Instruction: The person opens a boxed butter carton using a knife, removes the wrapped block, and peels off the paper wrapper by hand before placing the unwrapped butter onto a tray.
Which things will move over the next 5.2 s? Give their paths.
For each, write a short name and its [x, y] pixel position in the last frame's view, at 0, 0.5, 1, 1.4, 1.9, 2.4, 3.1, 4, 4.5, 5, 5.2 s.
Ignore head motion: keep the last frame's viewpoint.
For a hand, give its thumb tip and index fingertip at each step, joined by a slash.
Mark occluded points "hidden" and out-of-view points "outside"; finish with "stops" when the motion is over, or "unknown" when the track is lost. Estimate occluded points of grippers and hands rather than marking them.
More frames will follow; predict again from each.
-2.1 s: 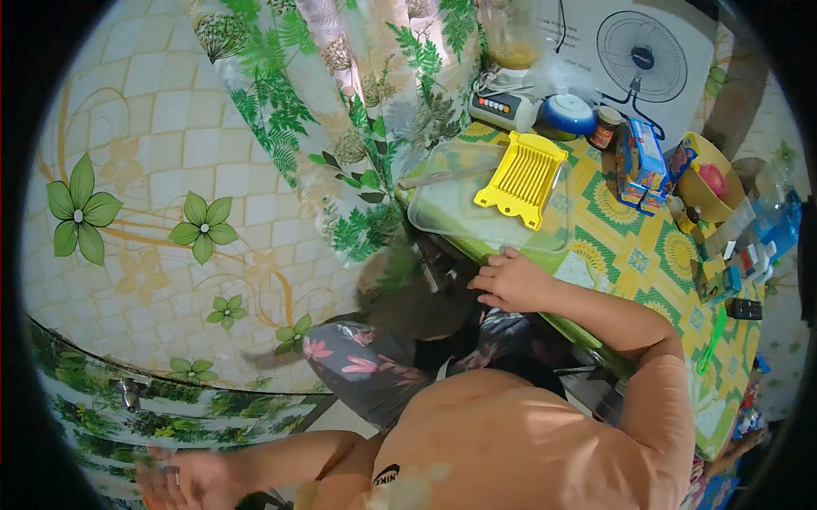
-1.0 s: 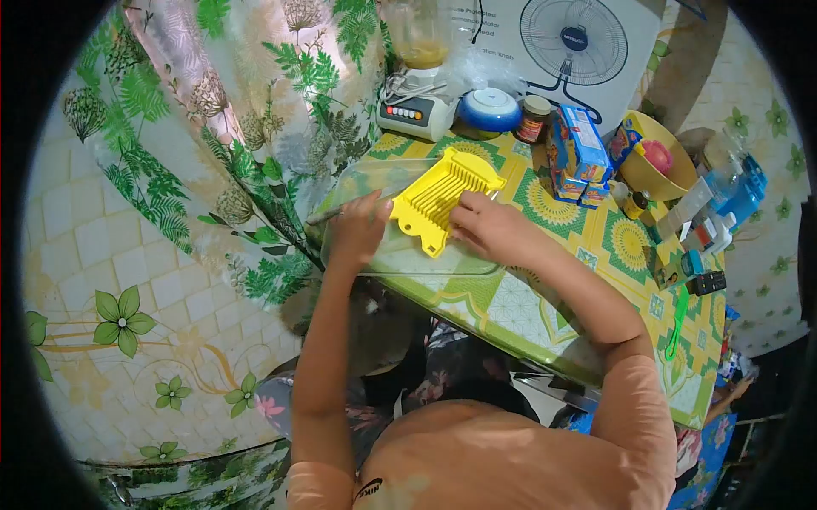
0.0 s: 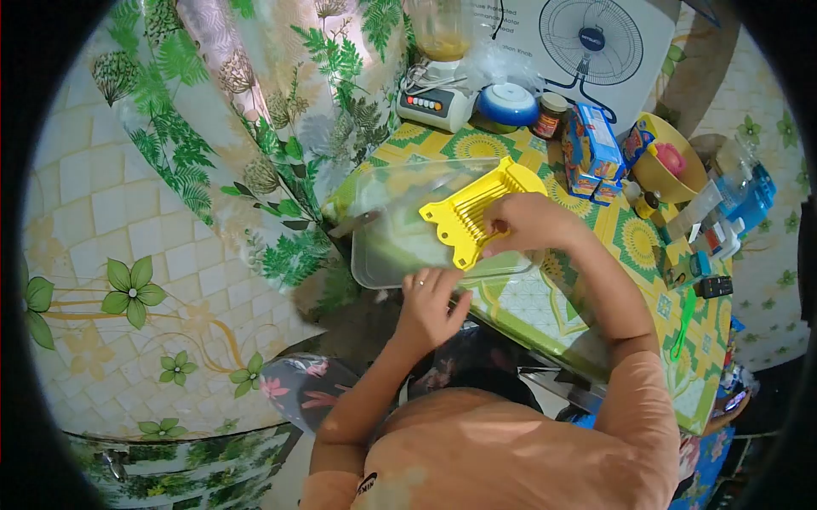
clear plastic tray: [431, 226] [437, 237] [420, 247] [433, 241] stops
yellow plastic slicer: [479, 208] [499, 218] stops
long serrated knife: [389, 205] [389, 205] [389, 205] [402, 211] [353, 223] [364, 219] [363, 206] [312, 192] [325, 221] [340, 255] [329, 260]
blue butter carton: [599, 143] [593, 135] [586, 125] [461, 167] [416, 221] [406, 235] [401, 244] [413, 208] [401, 215] [408, 219] [410, 219]
left hand: [466, 295]/[460, 275] [467, 299]/[465, 275] [400, 291]/[384, 264] [375, 237]/[376, 219] [370, 253]/[377, 249] [379, 238]/[386, 246] [372, 233]/[377, 251] [387, 244]/[370, 222] [410, 263]/[381, 255] [330, 297]/[325, 288] [313, 297]/[306, 276]
right hand: [495, 255]/[503, 236] [583, 155]/[602, 130] [604, 117]/[599, 107] [511, 146]/[485, 152] [441, 242]/[437, 209] [431, 295]/[419, 262] [383, 267]/[390, 202] [467, 124]/[409, 168] [412, 190]/[432, 156] [424, 277]/[412, 195] [421, 283]/[415, 198]

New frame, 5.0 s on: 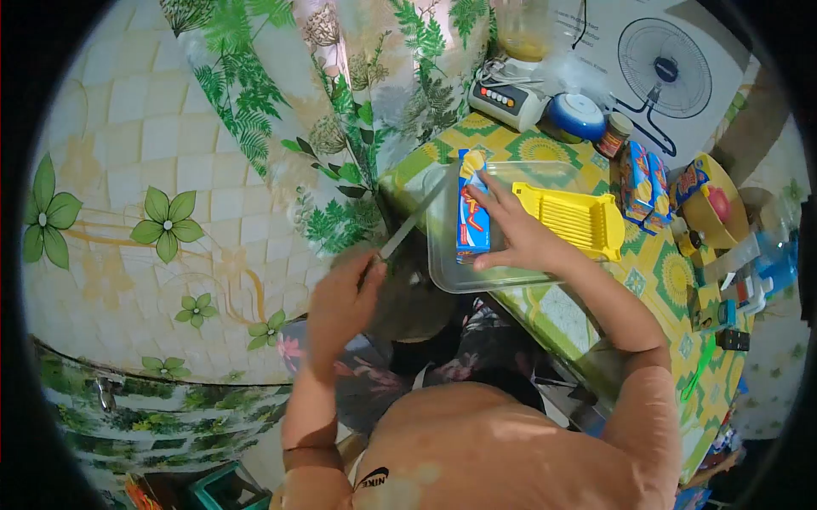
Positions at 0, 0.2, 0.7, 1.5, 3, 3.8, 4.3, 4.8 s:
long serrated knife: [408, 226] [402, 227] [410, 217] hidden [419, 219] [423, 207] hidden hidden
blue butter carton: [472, 207] [473, 207] [469, 209] [470, 183] [466, 207] [468, 206] [469, 199] [469, 190]
left hand: [380, 268]/[375, 258] [365, 263]/[361, 242] [367, 247]/[370, 237] [452, 251]/[451, 242] [392, 257]/[390, 244] [407, 246]/[404, 245] [438, 268]/[436, 265] [451, 259]/[444, 256]
right hand: [476, 266]/[478, 183] [470, 272]/[481, 187] [462, 268]/[482, 190] [462, 260]/[476, 191] [455, 266]/[482, 190] [455, 267]/[482, 191] [457, 265]/[479, 189] [460, 261]/[478, 190]

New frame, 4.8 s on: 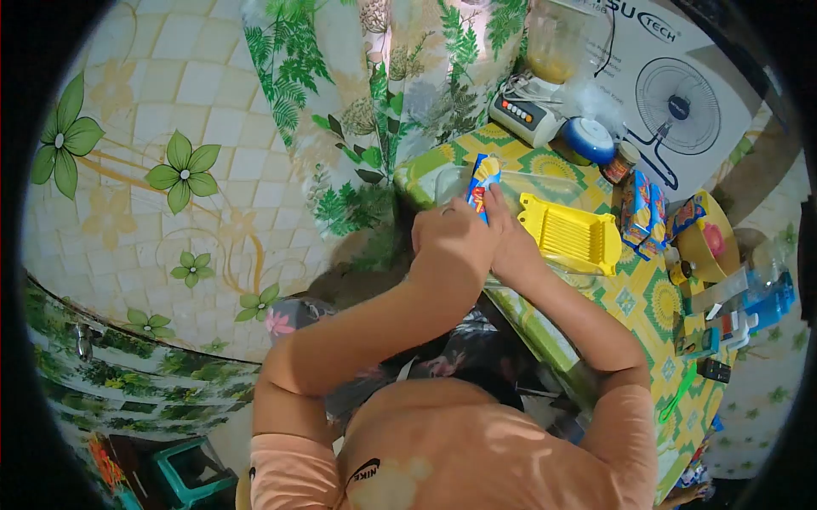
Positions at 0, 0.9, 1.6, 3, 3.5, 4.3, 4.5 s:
long serrated knife: hidden [414, 194] [447, 188] [448, 183] stops
blue butter carton: [481, 191] [480, 206] [480, 216] [487, 221] [488, 224] [492, 214] [492, 213]
left hand: [460, 248]/[455, 244] [384, 240]/[382, 212] [458, 239]/[458, 218] [482, 222]/[464, 221] stops
right hand: [463, 258]/[489, 192] [476, 239]/[491, 185] [459, 198]/[474, 191] [476, 191]/[475, 166] [468, 202]/[467, 166] [499, 179]/[479, 155] [510, 175]/[499, 154]

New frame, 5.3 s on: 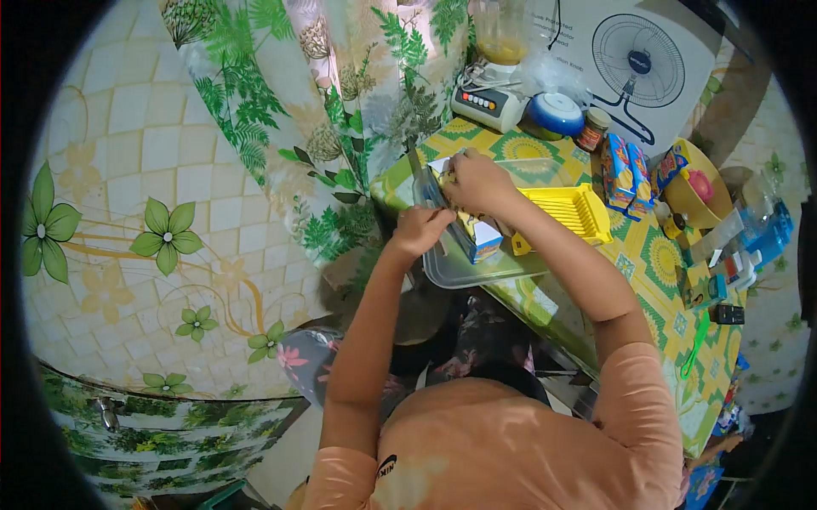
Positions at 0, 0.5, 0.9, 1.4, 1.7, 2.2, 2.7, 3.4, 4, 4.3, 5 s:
blue butter carton: [470, 223] [453, 217] [453, 217] [456, 233] [455, 240] [452, 242] [443, 250] [447, 254] [452, 248] [454, 248] [439, 223]
butter block in yellow patterned wrapper: [471, 222] [462, 202] [463, 205] [477, 230] hidden hidden hidden [448, 179] [443, 182] [445, 180] [452, 176]
left hand: [451, 215]/[442, 222] [453, 214]/[446, 220] [450, 215]/[448, 220] [447, 217]/[443, 224] [444, 218]/[442, 219] [445, 219]/[443, 217] [438, 212]/[441, 214] [428, 213]/[432, 220] [431, 211]/[433, 220] [431, 214]/[437, 224] [443, 207]/[438, 221]
right hand: [450, 185]/[457, 170] [439, 156]/[446, 140] [437, 157]/[442, 155] [445, 196]/[447, 175] [436, 191]/[441, 169] [436, 191]/[440, 162] [434, 186]/[438, 163] [446, 214]/[450, 176] [442, 206]/[450, 170] [433, 208]/[437, 169] [451, 181]/[446, 121]

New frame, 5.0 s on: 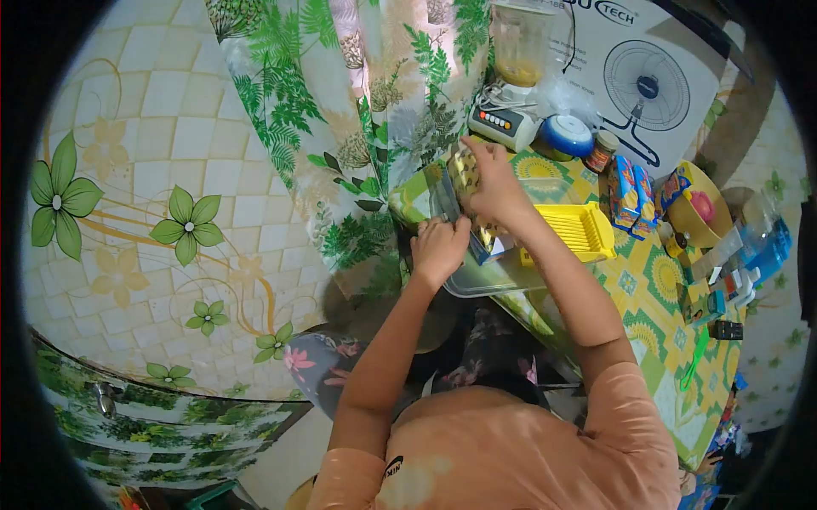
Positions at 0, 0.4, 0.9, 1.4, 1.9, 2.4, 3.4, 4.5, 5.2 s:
long serrated knife: [437, 201] [435, 201] [437, 196] [459, 184] [463, 194] [450, 200] [433, 197] [476, 198] [455, 206]
blue butter carton: [470, 229] [469, 212] [499, 199] [499, 199] [499, 199] [471, 213] [460, 150] [473, 155] [473, 155]
butter block in yellow patterned wrapper: [470, 191] [507, 157] [493, 228] [460, 244] [449, 256] [437, 269] [417, 283] [470, 239] [494, 224]
left hand: [460, 220]/[453, 233] [469, 223]/[452, 239] [452, 238]/[445, 231] [486, 285]/[480, 235] [472, 288]/[457, 254] [462, 295]/[437, 259] [454, 298]/[418, 255] [484, 269]/[459, 231] [465, 260]/[446, 239]
right hand: [468, 196]/[467, 138] [517, 150]/[530, 83] [508, 236]/[510, 159] [482, 270]/[468, 205] [493, 197]/[486, 179] [476, 216]/[481, 178] [495, 136]/[501, 130] [505, 183]/[494, 157] [496, 198]/[515, 198]

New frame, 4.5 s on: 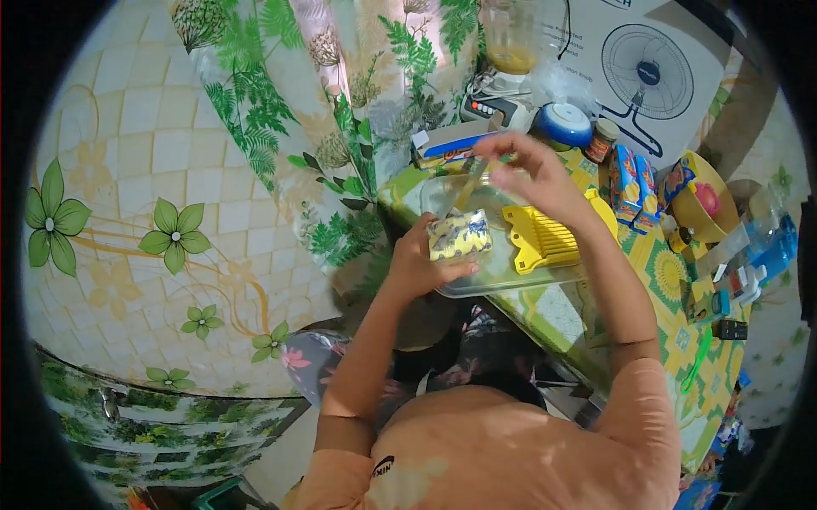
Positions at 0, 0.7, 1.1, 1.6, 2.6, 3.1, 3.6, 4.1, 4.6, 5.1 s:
long serrated knife: [465, 194] [442, 203] [430, 221] [482, 214] [490, 212] [492, 205] [492, 210] [483, 187] [499, 186] [492, 198]
butter block in yellow patterned wrapper: [460, 237] [480, 223] [498, 212] [502, 218] [503, 218] [505, 214] [500, 212] [497, 221] [510, 216] [484, 204]
left hand: [474, 268]/[448, 228] [452, 261]/[433, 238] [423, 295]/[415, 253] [468, 305]/[451, 253] [495, 292]/[474, 237] [497, 278]/[482, 224] [501, 296]/[486, 238] [494, 263]/[475, 207] [508, 263]/[487, 213] [493, 279]/[475, 227]
right hand: [490, 179]/[480, 151] [481, 196]/[503, 195] [506, 168]/[517, 154] [505, 168]/[513, 149] [496, 166]/[508, 150] [500, 165]/[507, 149] [500, 164]/[508, 148] [489, 172]/[500, 154] [507, 185]/[505, 154] [501, 170]/[504, 146]

